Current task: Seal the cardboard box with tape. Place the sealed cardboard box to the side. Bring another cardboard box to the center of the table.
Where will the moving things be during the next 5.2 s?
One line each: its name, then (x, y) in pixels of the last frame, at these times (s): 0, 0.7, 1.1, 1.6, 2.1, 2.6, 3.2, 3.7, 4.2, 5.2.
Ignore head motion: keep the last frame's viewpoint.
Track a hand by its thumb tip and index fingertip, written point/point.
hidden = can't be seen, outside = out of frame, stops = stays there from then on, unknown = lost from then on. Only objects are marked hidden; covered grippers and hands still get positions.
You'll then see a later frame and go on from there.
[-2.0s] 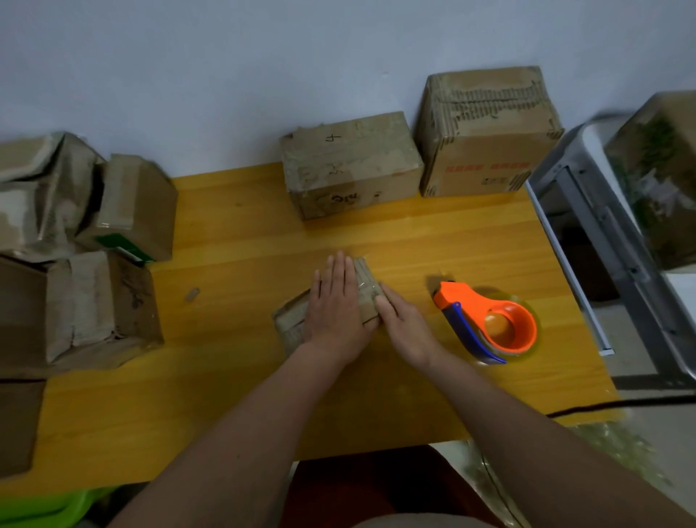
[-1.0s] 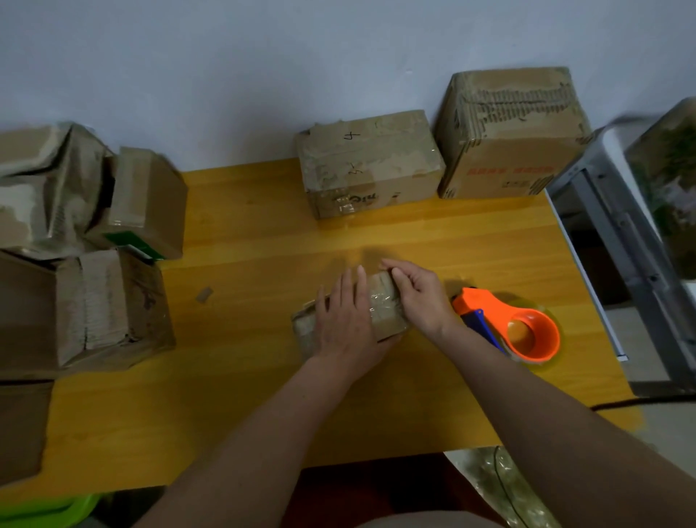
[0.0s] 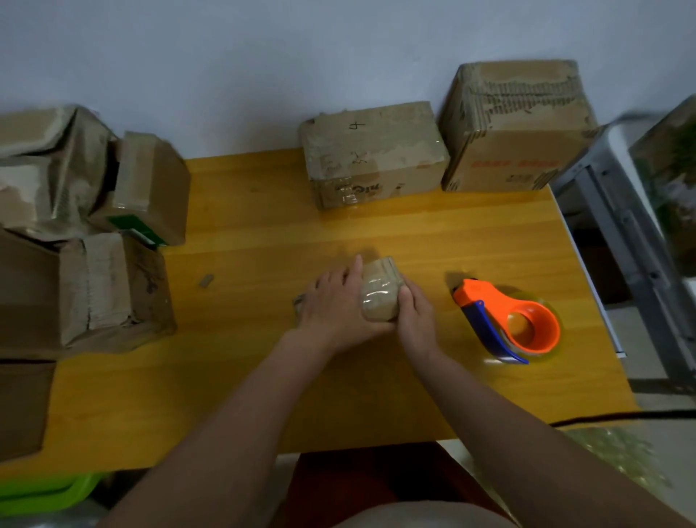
small cardboard box with glossy tape: (353, 296) (360, 304) (355, 296) (373, 250) (514, 231) (535, 216) (539, 220) (553, 209) stops
small cardboard box with torn, ribbed flaps: (114, 292) (114, 292) (114, 292) (114, 292) (114, 292) (114, 292) (114, 292) (114, 292) (114, 292) (186, 290)
left hand: (396, 314)/(353, 248) (290, 298)/(295, 309) (288, 296)/(281, 296) (341, 273)/(326, 250) (494, 223)/(487, 204) (540, 231)/(502, 184) (558, 247)/(546, 227) (413, 236)/(402, 202) (192, 300)/(178, 267) (171, 354)/(177, 322)
right hand: (400, 286)/(395, 277) (406, 276)/(401, 267) (399, 281)/(407, 253) (418, 262)/(417, 238) (564, 228)/(576, 215) (596, 214)/(614, 194) (582, 205)/(597, 174) (531, 237)/(513, 186) (276, 283)/(267, 239) (166, 325)/(186, 270)

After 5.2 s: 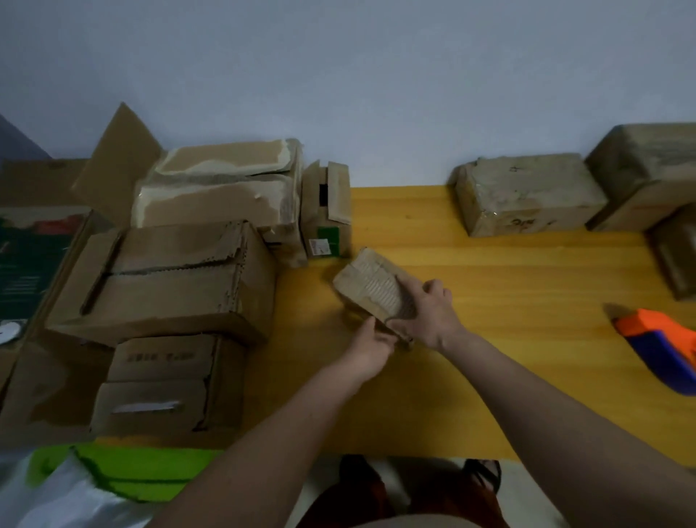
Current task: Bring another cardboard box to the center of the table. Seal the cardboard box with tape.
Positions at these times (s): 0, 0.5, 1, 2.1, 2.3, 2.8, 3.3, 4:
small cardboard box with torn, ribbed flaps: (376, 294) (425, 306) (532, 337) (584, 333) (584, 333) (583, 335) (617, 343) (617, 343)
orange and blue tape dispenser: (663, 346) (663, 346) (663, 346) (680, 346) (665, 321) (673, 299) (643, 302) (635, 311)
left hand: (390, 345)/(381, 319) (399, 297)/(385, 279) (509, 335)/(507, 357) (618, 364)/(580, 292) (614, 365)/(579, 293) (590, 363)/(556, 294) (574, 301)/(583, 305) (545, 301)/(542, 303)
right hand: (390, 319)/(401, 275) (457, 325)/(461, 283) (563, 308)/(538, 294) (680, 367)/(689, 360) outside/(690, 340) outside (682, 254)/(690, 296) (637, 284)/(649, 305)

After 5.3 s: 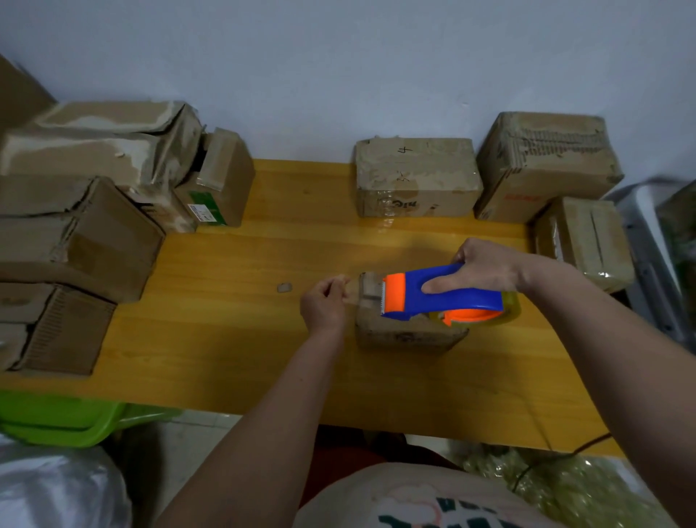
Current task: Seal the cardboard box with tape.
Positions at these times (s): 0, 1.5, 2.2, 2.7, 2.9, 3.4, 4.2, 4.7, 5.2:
small cardboard box with torn, ribbed flaps: (409, 319) (409, 319) (413, 312) (415, 312) (418, 313) (426, 302) (426, 298) (399, 295) (401, 293)
orange and blue tape dispenser: (447, 295) (426, 285) (425, 288) (428, 288) (432, 287) (458, 283) (513, 278) (484, 289) (484, 289)
left hand: (339, 279)/(351, 283) (346, 302)/(349, 300) (353, 304)/(350, 288) (404, 347)/(367, 256) (399, 338)/(371, 261) (405, 340)/(381, 255) (401, 338)/(382, 253) (367, 322)/(367, 245) (416, 326)/(403, 251)
right hand: (418, 287)/(443, 286) (396, 282)/(426, 266) (394, 282)/(427, 271) (394, 276)/(430, 275) (400, 277)/(434, 274) (423, 268)/(458, 264) (478, 268)/(513, 270) (459, 272)/(483, 279) (466, 275)/(488, 287)

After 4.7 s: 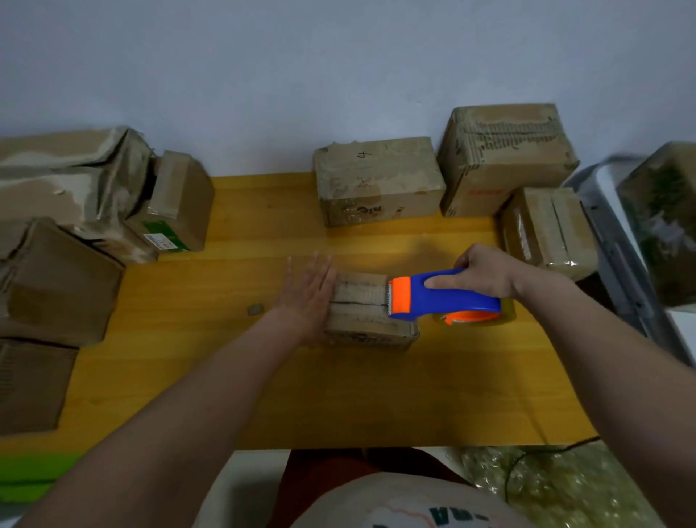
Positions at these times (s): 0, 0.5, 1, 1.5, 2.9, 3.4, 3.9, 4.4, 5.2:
small cardboard box with torn, ribbed flaps: (367, 310) (368, 307) (369, 308) (370, 306) (369, 308) (369, 313) (358, 314) (365, 312) (349, 311)
orange and blue tape dispenser: (449, 296) (450, 299) (491, 306) (499, 307) (496, 314) (470, 308) (488, 306) (487, 333) (487, 333)
left hand: (339, 338)/(332, 260) (389, 338)/(369, 262) (387, 341)/(369, 264) (401, 344)/(379, 264) (416, 292)/(405, 255) (415, 291)/(397, 253) (407, 289)/(370, 252) (348, 301)/(321, 270) (303, 308)/(317, 331)
right hand: (423, 280)/(450, 284) (431, 282)/(455, 291) (480, 291)/(497, 300) (484, 294)/(505, 301) (488, 305)/(506, 314) (457, 297)/(485, 289) (468, 310)/(492, 313) (434, 296)/(439, 296) (393, 289)/(391, 309)

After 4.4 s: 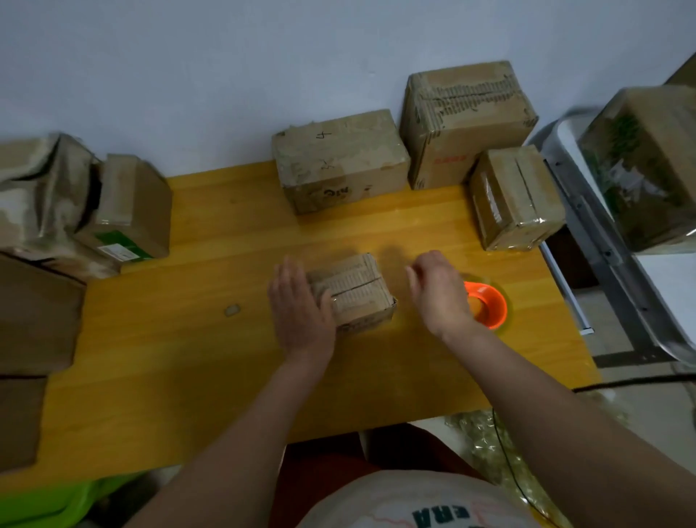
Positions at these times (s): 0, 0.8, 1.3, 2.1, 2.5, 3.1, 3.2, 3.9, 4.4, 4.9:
small cardboard box with torn, ribbed flaps: (341, 296) (329, 297) (329, 297) (329, 301) (314, 306) (327, 316) stops
orange and blue tape dispenser: (474, 304) (474, 304) (474, 304) (474, 304) (474, 304) (464, 298) (464, 299) (393, 241) (387, 243) (400, 258)
left hand: (324, 287)/(292, 260) (279, 302)/(297, 323) (285, 292)/(301, 320) (281, 304)/(284, 299) (284, 323)/(260, 309) (360, 340)/(329, 278) (361, 340)/(322, 271) (335, 201)/(346, 197) (321, 203)/(327, 209) (293, 222)/(298, 224)
right hand: (410, 270)/(415, 270) (368, 270)/(369, 290) (339, 273)/(363, 274) (364, 290)/(365, 293) (352, 267)/(349, 267) (431, 308)/(474, 297) (437, 311)/(469, 304) (402, 254)/(392, 244) (372, 240)/(379, 246) (372, 250)/(380, 258)

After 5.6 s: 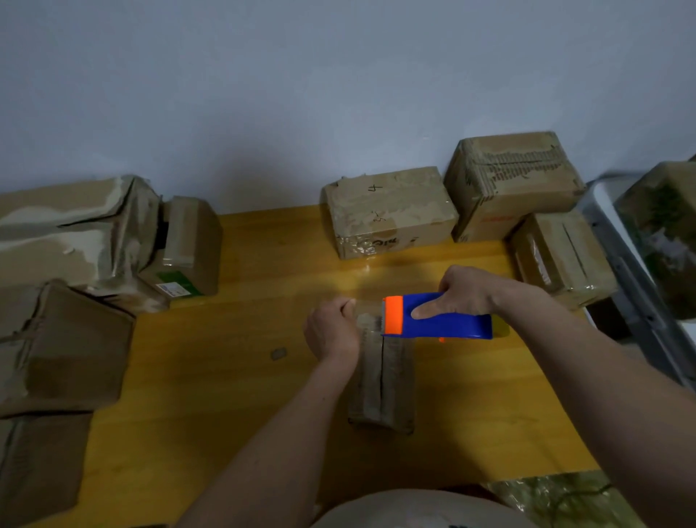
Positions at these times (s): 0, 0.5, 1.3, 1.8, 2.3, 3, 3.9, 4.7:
small cardboard box with torn, ribbed flaps: (382, 372) (382, 372) (384, 374) (388, 372) (393, 367) (394, 360) (394, 365) (394, 368)
orange and blue tape dispenser: (443, 316) (438, 318) (445, 321) (492, 333) (496, 335) (503, 335) (514, 327) (493, 354)
left hand: (346, 299)/(355, 313) (336, 321)/(322, 324) (387, 342)/(372, 303) (406, 343)/(371, 299) (428, 346)/(378, 295) (422, 316)/(369, 290) (424, 322)/(361, 295) (363, 321)/(359, 315)
right hand: (409, 313)/(438, 310) (408, 315)/(436, 312) (417, 319)/(439, 315) (462, 329)/(483, 329) (464, 330)/(487, 329) (485, 333)/(494, 335) (489, 317)/(502, 319) (436, 324)/(438, 323)

